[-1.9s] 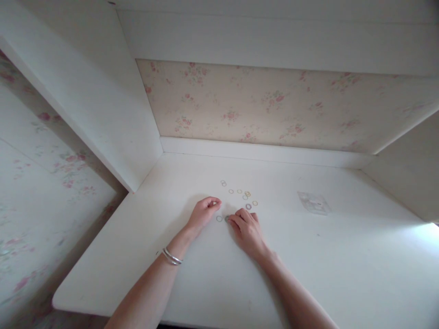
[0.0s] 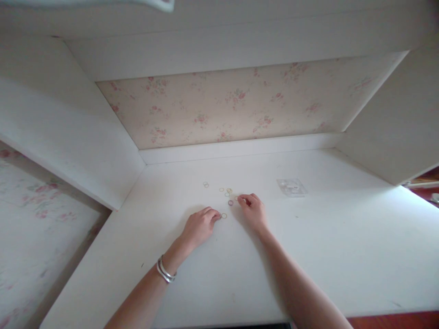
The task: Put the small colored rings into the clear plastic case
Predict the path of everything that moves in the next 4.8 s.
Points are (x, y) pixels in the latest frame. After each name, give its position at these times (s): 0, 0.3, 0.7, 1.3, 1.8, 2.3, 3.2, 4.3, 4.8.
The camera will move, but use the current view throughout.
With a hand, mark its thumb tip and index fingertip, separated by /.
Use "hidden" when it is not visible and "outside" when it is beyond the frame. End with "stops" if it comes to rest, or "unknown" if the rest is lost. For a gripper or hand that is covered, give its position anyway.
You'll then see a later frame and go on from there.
small yellow ring: (237, 198) (237, 199) (238, 202) (223, 216) stops
small peach ring: (221, 190) (221, 190) (221, 190) (221, 190) (221, 190) (221, 190) (221, 190) (221, 190) (221, 204)
left hand: (218, 217)/(221, 219) (215, 214)/(218, 215) (198, 214)/(200, 216) (197, 214)/(200, 215) (198, 214)/(200, 215) (198, 214)/(200, 215) (201, 212)/(203, 214) (219, 192)/(220, 191) (221, 206)/(221, 207)
right hand: (240, 197)/(237, 199) (240, 200)/(236, 198) (240, 204)/(236, 207) (224, 218)/(220, 221) (226, 217)/(222, 220) (227, 217)/(223, 221) (235, 208)/(233, 210) (232, 213)/(232, 218) (234, 206)/(233, 210)

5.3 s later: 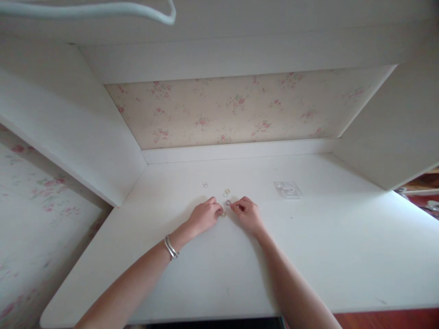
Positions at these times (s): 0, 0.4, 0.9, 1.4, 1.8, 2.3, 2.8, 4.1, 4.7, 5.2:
small yellow ring: (227, 191) (227, 191) (227, 190) (227, 200) (220, 214) (222, 214) (222, 214) hidden hidden hidden
small green ring: (204, 185) (204, 185) (204, 185) (204, 185) (204, 185) (204, 185) (204, 185) (204, 185) (204, 182) (200, 193)
left hand: (222, 212)/(222, 214) (193, 210)/(194, 211) (189, 214)/(192, 214) (190, 215)/(193, 214) (191, 214)/(193, 215) (209, 202)/(211, 203) (223, 196)/(224, 199) (190, 211)/(193, 213) (187, 210)/(190, 211) (187, 209)/(190, 210)
right hand: (231, 204)/(231, 209) (237, 200)/(234, 199) (227, 193)/(226, 194) (228, 201)/(226, 201) (224, 216)/(221, 216) (232, 207)/(229, 207) (234, 205)/(230, 207) (219, 199)/(217, 200) (203, 183)/(203, 185) (198, 192)/(197, 195)

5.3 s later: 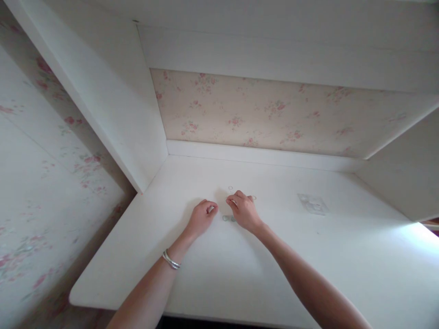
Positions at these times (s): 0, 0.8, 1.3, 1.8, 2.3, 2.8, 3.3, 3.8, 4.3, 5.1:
small green ring: (227, 201) (226, 218) stops
small purple ring: (253, 207) (253, 207) (254, 207) (255, 210) (257, 210) (257, 211) (244, 218) (244, 218) (244, 218) hidden
small blue-gray ring: hidden hidden hidden hidden hidden hidden (257, 211) (256, 212) (257, 214) (244, 220)
right hand: (229, 200)/(227, 202) (260, 208)/(257, 208) (262, 212)/(257, 206) (262, 213)/(256, 212) (263, 213)/(256, 211) (262, 213)/(256, 213) (251, 219)/(245, 218) (258, 214)/(253, 214) (260, 215)/(255, 217) (248, 222)/(245, 223)

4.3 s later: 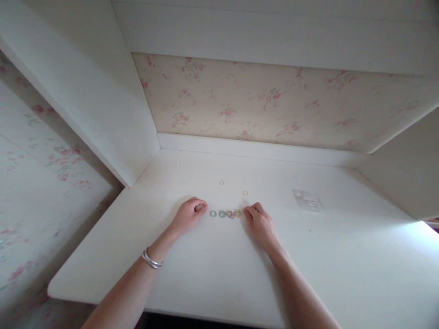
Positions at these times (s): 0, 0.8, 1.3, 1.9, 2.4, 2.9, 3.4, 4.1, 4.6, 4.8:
small peach ring: (222, 183) (222, 183) (222, 183) (222, 183) (222, 183) (222, 184) (220, 194) (216, 190) stops
small blue-gray ring: (244, 210) (230, 216) (232, 212) (228, 213) hidden hidden hidden hidden (221, 217) (223, 218)
left hand: (206, 207)/(208, 208) (206, 207)/(208, 208) (206, 207)/(208, 208) (206, 207)/(208, 207) (217, 188)/(219, 189) (223, 185)/(223, 187) (219, 194)/(219, 195) stops
right hand: (247, 211)/(243, 213) (233, 219)/(231, 219) (236, 215)/(232, 214) (235, 217)/(229, 214) (250, 207)/(245, 206) (253, 204)/(248, 204) (239, 217)/(233, 213) (237, 215)/(231, 212) (229, 216)/(224, 213) (247, 208)/(243, 204)

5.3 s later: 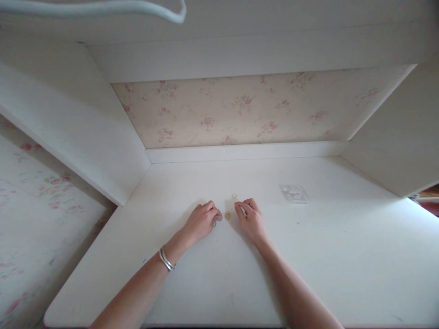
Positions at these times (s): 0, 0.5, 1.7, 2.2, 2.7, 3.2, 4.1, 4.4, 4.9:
clear plastic compartment case: (294, 195) (294, 195) (294, 195) (294, 195) (294, 195) (294, 195) (294, 195) (281, 192) (258, 189)
clear plastic lid: (294, 191) (294, 191) (294, 191) (294, 191) (294, 191) (294, 191) (294, 191) (281, 189) (258, 185)
small yellow ring: (234, 196) (234, 196) (236, 199) (228, 215) stops
left hand: (218, 215)/(221, 219) (212, 231)/(214, 229) (212, 221)/(214, 219) (213, 222)/(213, 222) (213, 224)/(212, 223) (211, 220)/(212, 221) (193, 210)/(196, 209) (192, 211)/(196, 210) (197, 215)/(195, 201)
right hand: (237, 206)/(234, 205) (236, 206)/(234, 202) (238, 204)/(235, 206) (231, 212)/(228, 214) (227, 218)/(226, 218) (229, 220)/(227, 219) (256, 199)/(258, 197) (285, 192)/(298, 182) (253, 191)/(260, 181)

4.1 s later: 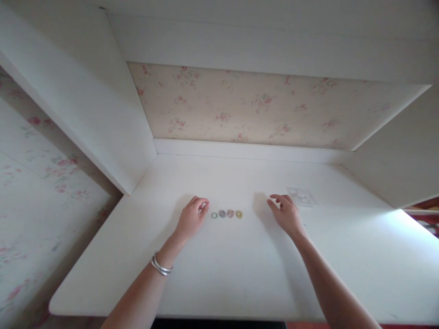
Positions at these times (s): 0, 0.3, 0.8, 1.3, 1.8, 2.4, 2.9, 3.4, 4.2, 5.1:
clear plastic compartment case: (301, 197) (290, 194) (270, 189) (206, 201) (204, 198) (209, 192) (222, 192) stops
clear plastic lid: (301, 195) (290, 191) (270, 185) (208, 196) (248, 185) (302, 204) stops
left hand: (208, 205)/(210, 204) (207, 206)/(211, 205) (213, 210)/(211, 196) (212, 210)/(201, 188) (212, 207)/(202, 188) (217, 199)/(209, 180) (225, 200)/(219, 180) (225, 204)/(222, 187) (215, 220)/(218, 220) (220, 200)/(222, 200)
right hand: (270, 199)/(270, 197) (295, 195)/(308, 186) (267, 190)/(272, 182) (206, 204)/(207, 191) (251, 181)/(243, 181) (307, 200)/(304, 202) (319, 210)/(318, 208) (290, 227)/(286, 222) (283, 227)/(280, 221) (284, 227)/(280, 222)

